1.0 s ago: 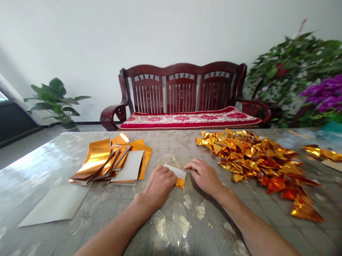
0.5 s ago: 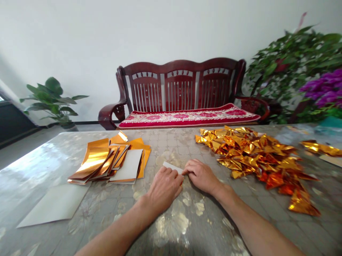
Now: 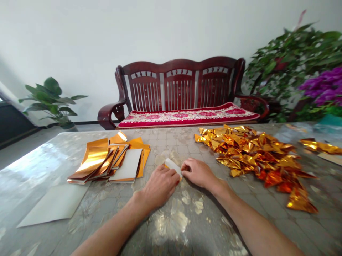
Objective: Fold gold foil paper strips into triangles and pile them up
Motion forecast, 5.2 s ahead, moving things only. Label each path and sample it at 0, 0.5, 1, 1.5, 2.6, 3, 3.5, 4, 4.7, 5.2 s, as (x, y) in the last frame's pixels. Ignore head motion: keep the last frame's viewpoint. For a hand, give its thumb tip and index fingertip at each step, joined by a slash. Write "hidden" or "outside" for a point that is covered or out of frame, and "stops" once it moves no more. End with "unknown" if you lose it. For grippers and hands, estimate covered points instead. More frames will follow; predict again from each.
left hand: (175, 183)/(176, 182) (175, 183)/(175, 183) (176, 185)/(176, 185) (176, 183)/(176, 184) (175, 176)/(174, 180) (177, 176)/(174, 180) (174, 174)/(172, 179) (173, 175)/(171, 179) (169, 175)/(171, 174) (167, 177)/(166, 182)

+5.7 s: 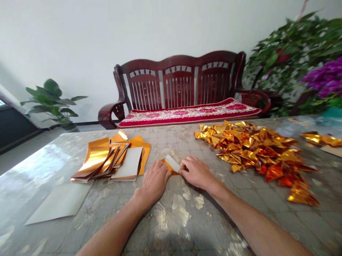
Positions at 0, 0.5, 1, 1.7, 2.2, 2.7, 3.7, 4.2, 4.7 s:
folded gold foil paper: (172, 165) (171, 165) (172, 165) (169, 168) (172, 172) stops
left hand: (170, 170)/(166, 174) (170, 169)/(166, 174) (169, 170)/(166, 169) (157, 164)/(162, 159) (167, 169)/(169, 170) (168, 171)/(172, 170) (173, 188)/(175, 181) (180, 195)/(182, 178) (180, 195)/(182, 177)
right hand: (182, 170)/(183, 171) (182, 170)/(184, 171) (182, 170)/(184, 171) (183, 174)/(178, 176) (182, 174)/(179, 175) (180, 173)/(180, 175) (181, 172)/(179, 173) (182, 171)/(180, 173) (183, 169)/(180, 169)

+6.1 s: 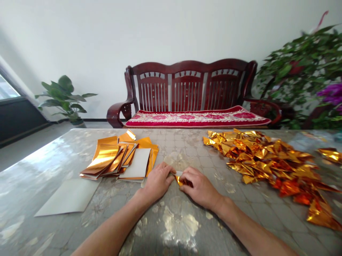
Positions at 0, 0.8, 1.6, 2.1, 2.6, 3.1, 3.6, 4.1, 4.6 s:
left hand: (172, 176)/(175, 175) (174, 175)/(178, 166) (182, 171)/(179, 174) (184, 174)/(179, 174) (182, 172)/(179, 176) (178, 173)/(175, 167) (175, 181)/(178, 179) (175, 178)/(178, 175) (175, 177)/(168, 169)
right hand: (181, 186)/(180, 183) (185, 175)/(189, 179) (185, 175)/(189, 178) (185, 175)/(189, 178) (185, 176)/(189, 178) (184, 177)/(185, 179) (188, 173)/(182, 171) (192, 177)/(186, 175) (189, 176)/(183, 170)

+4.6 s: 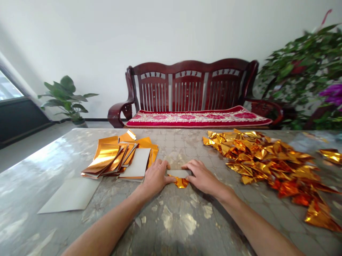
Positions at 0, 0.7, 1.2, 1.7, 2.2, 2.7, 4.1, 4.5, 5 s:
folded gold foil paper: (180, 178) (181, 179) (181, 182) (181, 183) (181, 185) (181, 185) (185, 189) (186, 189) (185, 183)
left hand: (175, 177)/(168, 169) (174, 181)/(172, 172) (172, 177)/(172, 179) (171, 184)/(170, 185) (175, 198)/(178, 181) (180, 199)/(184, 182) (179, 189)/(177, 187) (178, 187)/(180, 187) (182, 181)/(183, 177)
right hand: (189, 177)/(182, 170) (190, 178)/(186, 174) (189, 178)/(184, 178) (188, 181)/(183, 183) (195, 185)/(187, 187) (188, 184)/(183, 183) (192, 181)/(192, 183) (194, 178)/(192, 175) (190, 179)/(187, 166)

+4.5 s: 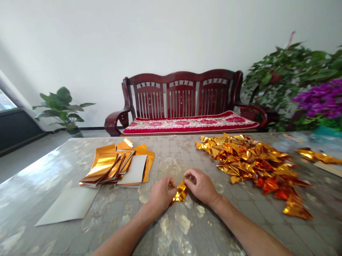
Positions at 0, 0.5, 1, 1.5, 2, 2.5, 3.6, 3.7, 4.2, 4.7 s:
folded gold foil paper: (180, 191) (179, 186) (178, 185) (176, 189) (180, 190) (179, 187) (174, 178) stops
left hand: (173, 190)/(174, 190) (177, 184)/(177, 180) (178, 181)/(176, 185) (184, 184)/(180, 194) (179, 183)/(176, 183) (170, 174)/(173, 181) (169, 173)/(166, 176) (173, 175)/(169, 173) (173, 177)/(172, 177) (172, 176)/(169, 177)
right hand: (188, 180)/(185, 178) (184, 182)/(180, 170) (183, 184)/(181, 175) (179, 181)/(176, 183) (180, 180)/(181, 185) (180, 178)/(177, 182) (182, 178)/(180, 171) (183, 178)/(181, 169) (184, 176)/(182, 170) (183, 174)/(184, 168)

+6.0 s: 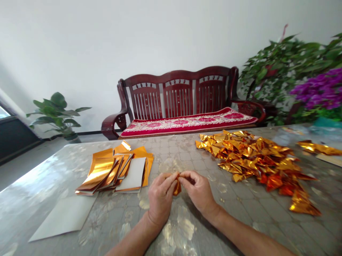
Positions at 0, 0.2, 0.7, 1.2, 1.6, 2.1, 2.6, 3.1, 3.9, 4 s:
left hand: (176, 181)/(178, 172) (176, 180)/(179, 175) (176, 179)/(177, 182) (176, 180)/(176, 183) (177, 182)/(178, 183) (178, 183)/(178, 177) (175, 181)/(174, 188) (178, 183)/(178, 188) stops
right hand: (180, 177)/(178, 178) (181, 177)/(178, 178) (181, 178)/(179, 179) (180, 178)/(180, 179) (183, 178)/(183, 182) (184, 176)/(184, 180) (185, 177)/(185, 181) (182, 178)/(182, 184) (182, 174)/(178, 176) (181, 176)/(178, 177)

